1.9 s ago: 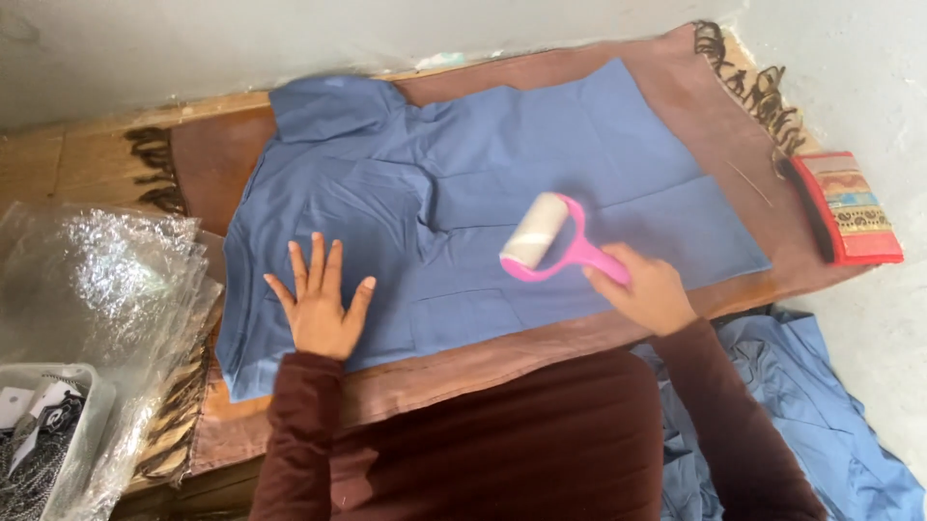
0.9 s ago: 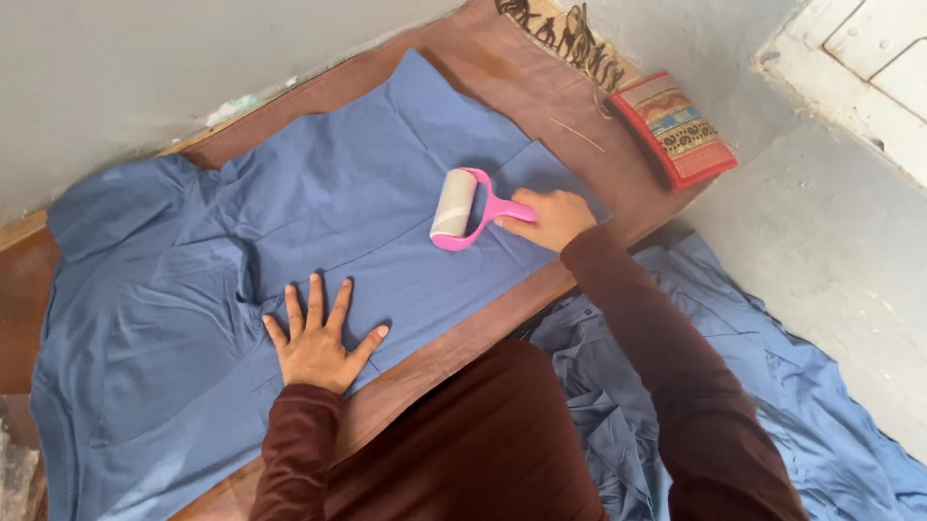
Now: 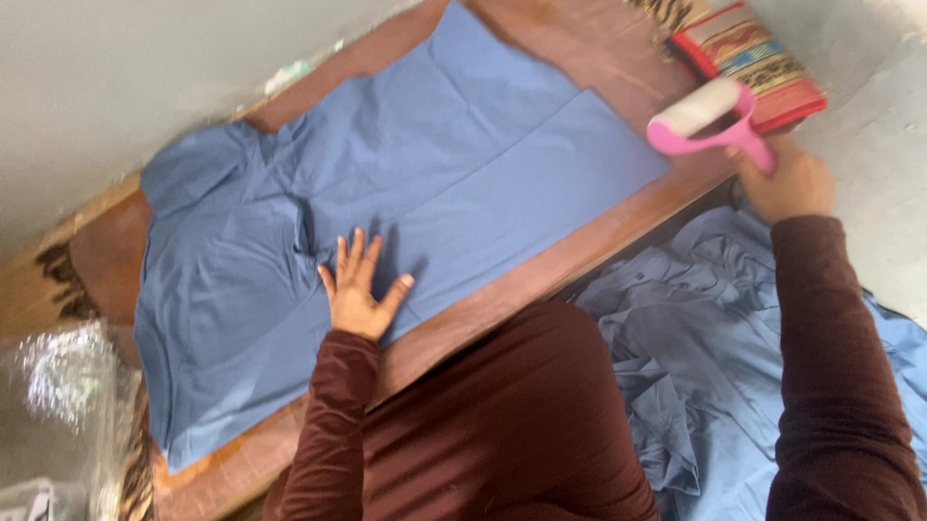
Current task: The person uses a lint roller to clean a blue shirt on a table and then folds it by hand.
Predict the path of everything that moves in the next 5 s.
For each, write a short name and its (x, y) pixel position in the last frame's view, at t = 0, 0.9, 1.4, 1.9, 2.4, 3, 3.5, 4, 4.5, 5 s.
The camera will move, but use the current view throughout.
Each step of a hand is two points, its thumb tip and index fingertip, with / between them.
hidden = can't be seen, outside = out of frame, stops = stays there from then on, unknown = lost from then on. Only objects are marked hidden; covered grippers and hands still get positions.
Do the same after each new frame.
blue short-sleeved shirt: (377, 217) (382, 221) (376, 225) (376, 225) (377, 216) (339, 222) (338, 224) (376, 221) stops
pink lint roller: (714, 123) (669, 94) stops
left hand: (409, 281)/(380, 239) (343, 247)/(332, 248) (428, 304)/(409, 253) (212, 425)/(178, 405) (168, 297)/(192, 304) (169, 296)/(169, 301) (158, 336)/(124, 325) (169, 464)/(165, 485) (168, 463)/(170, 474) (154, 466)/(162, 474)
right hand: (730, 152)/(761, 152) (540, 144)/(541, 137) (530, 190)/(534, 153) (528, 193)/(536, 154) (288, 219)/(314, 207) (302, 349)/(283, 338) (381, 280)/(356, 247) (644, 151)/(666, 125) (634, 156)/(657, 144) (642, 139)/(662, 136)

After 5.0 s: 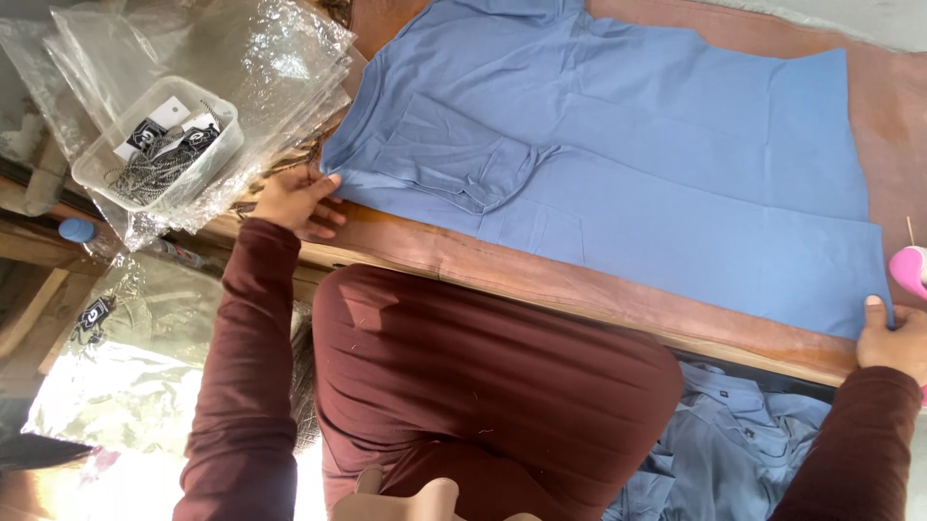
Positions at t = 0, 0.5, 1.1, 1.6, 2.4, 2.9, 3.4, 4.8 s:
blue short-sleeved shirt: (608, 159) (605, 163) (610, 155) (615, 135) (608, 153) (632, 164) (655, 169) (595, 204)
left hand: (334, 177)/(330, 187) (322, 182)/(305, 176) (432, 115)/(430, 109) (491, 181)/(499, 142) (320, 195)/(285, 185) (340, 195)/(306, 175) (321, 154)/(313, 134) (392, 58)/(376, 59)
right hand: (872, 299)/(890, 313) (876, 300)/(892, 309) (797, 253)/(821, 235) (790, 245)/(829, 223) (877, 292)/(906, 297) (885, 290)/(912, 291) outside (811, 115)/(822, 103)

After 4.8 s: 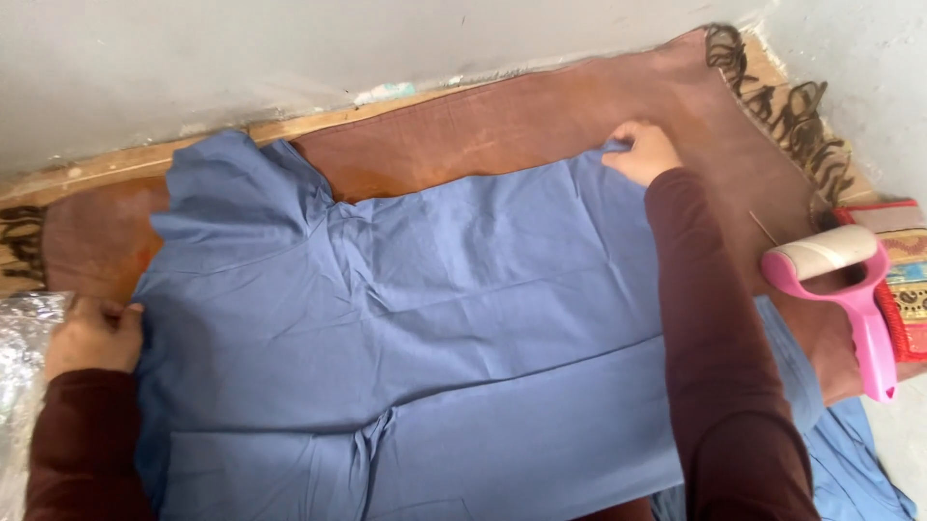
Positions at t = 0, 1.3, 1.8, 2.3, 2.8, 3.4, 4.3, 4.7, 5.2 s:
blue short-sleeved shirt: (456, 347) (442, 354) (432, 351) stops
pink lint roller: (840, 285) (840, 285) (840, 285) (752, 245) (680, 212) (201, 329) (8, 372) (255, 256) (309, 249)
stack of clear plastic bags: (22, 362) (22, 362) (22, 362) outside outside outside stops
left hand: (133, 309)/(114, 320) (114, 282)/(108, 300) (113, 312)/(92, 294) (9, 434)/outside outside (77, 398)/(60, 406) outside outside (137, 512)/(107, 431)
right hand: (608, 159)/(611, 141) (680, 118)/(704, 102) (698, 246)/(733, 213) unknown

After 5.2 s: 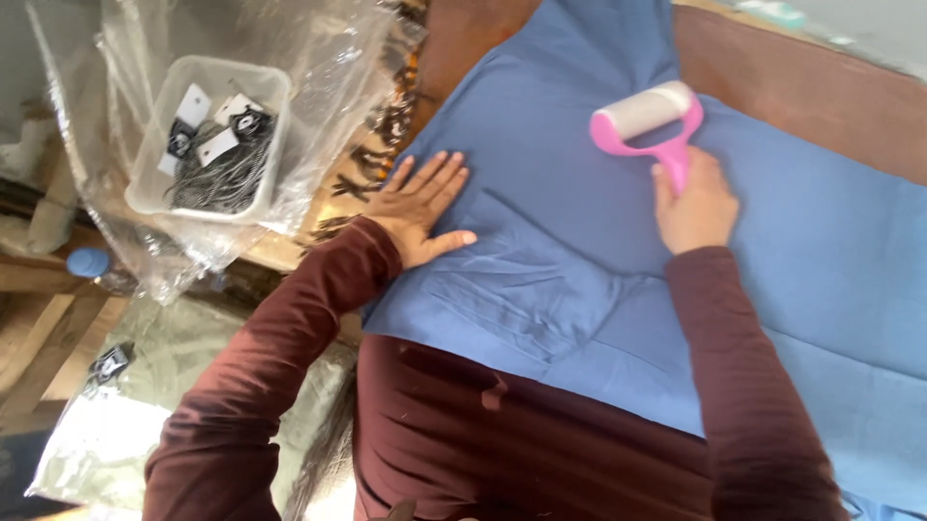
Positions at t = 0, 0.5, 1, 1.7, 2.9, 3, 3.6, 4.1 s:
pink lint roller: (652, 127) (721, 168) (723, 97) (829, 233) outside outside outside outside
left hand: (470, 243)/(465, 172) (545, 140)/(541, 103) (536, 135)/(522, 85) (542, 136)/(526, 82) (527, 135)/(518, 82) stops
right hand: (658, 171)/(686, 153) (735, 214)/(765, 193) (738, 125)/(746, 128) (867, 267)/(858, 284) outside outside outside (723, 122)/(725, 116)

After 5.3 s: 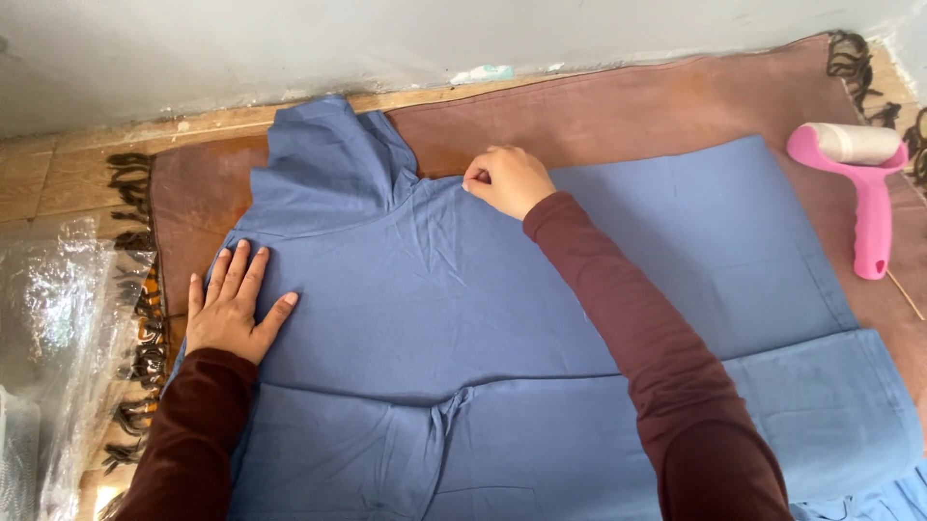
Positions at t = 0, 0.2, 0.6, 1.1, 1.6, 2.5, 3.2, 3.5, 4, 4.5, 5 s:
pink lint roller: (855, 169) (855, 169) (855, 169) (855, 169) (855, 169) (855, 169) (855, 169) (854, 145) (364, 186) (294, 213) (290, 182)
left hand: (294, 299)/(265, 252) (294, 299)/(266, 252) (294, 300)/(265, 252) (292, 298)/(265, 250) (294, 299)/(267, 253) (296, 297)/(268, 251) (298, 300)/(268, 250) (289, 306)/(258, 259) (293, 299)/(260, 255) (277, 303)/(196, 240) (288, 305)/(226, 244)
right hand: (470, 187)/(472, 186) (467, 182)/(470, 175) (467, 180)/(472, 182) (685, 109)/(695, 123) outside (583, 237)/(575, 239) (835, 277)/(876, 270) (864, 182)/(887, 169) (401, 220)/(399, 189) (334, 240)/(326, 204) (335, 219)/(325, 188)

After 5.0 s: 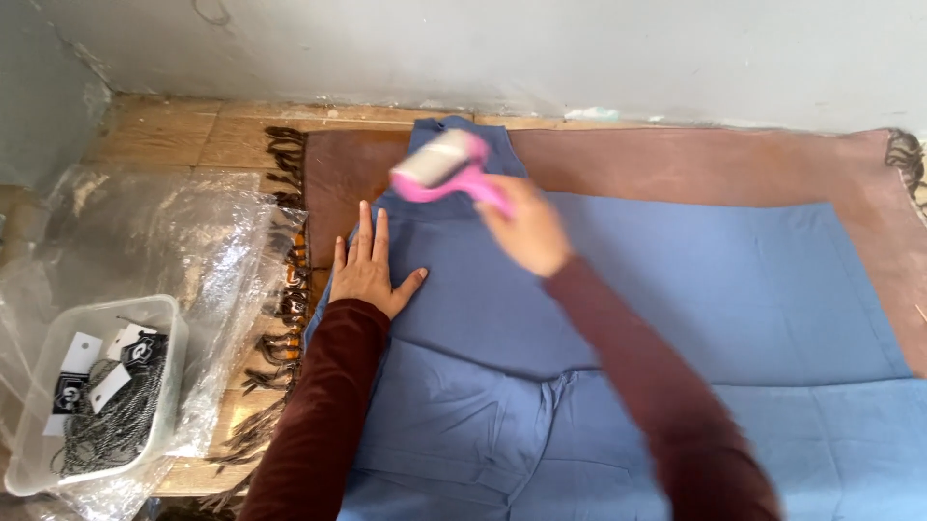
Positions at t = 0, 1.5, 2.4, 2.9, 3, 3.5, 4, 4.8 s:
blue short-sleeved shirt: (608, 362) (599, 356) (641, 404) (620, 392) (636, 417) (630, 421) (630, 428) (599, 408)
pink lint roller: (446, 171) outside stops
left hand: (426, 273)/(384, 212) (398, 247)/(380, 224) (337, 311)/(327, 305) (380, 339)/(355, 346) (392, 330)/(371, 337) (376, 363)/(365, 337) (363, 445)/(362, 413) (337, 302)/(311, 286)
right hand: (484, 206)/(484, 179) (819, 234)/(820, 213) outside (687, 434)/(687, 418) (608, 384)/(609, 361) (566, 421)/(560, 390) (561, 473)/(553, 461) (872, 344)/(880, 326)

